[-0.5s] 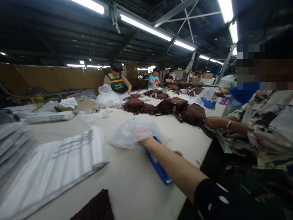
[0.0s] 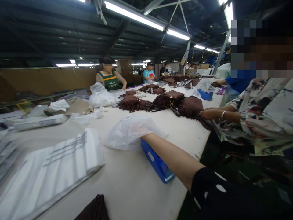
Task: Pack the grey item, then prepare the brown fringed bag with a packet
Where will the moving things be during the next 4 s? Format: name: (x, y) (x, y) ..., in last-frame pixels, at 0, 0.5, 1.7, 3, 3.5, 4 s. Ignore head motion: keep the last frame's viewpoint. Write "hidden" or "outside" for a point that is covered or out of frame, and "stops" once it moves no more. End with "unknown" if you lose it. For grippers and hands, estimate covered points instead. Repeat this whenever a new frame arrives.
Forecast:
small clear plastic packet: hidden (124, 205) outside outside outside outside

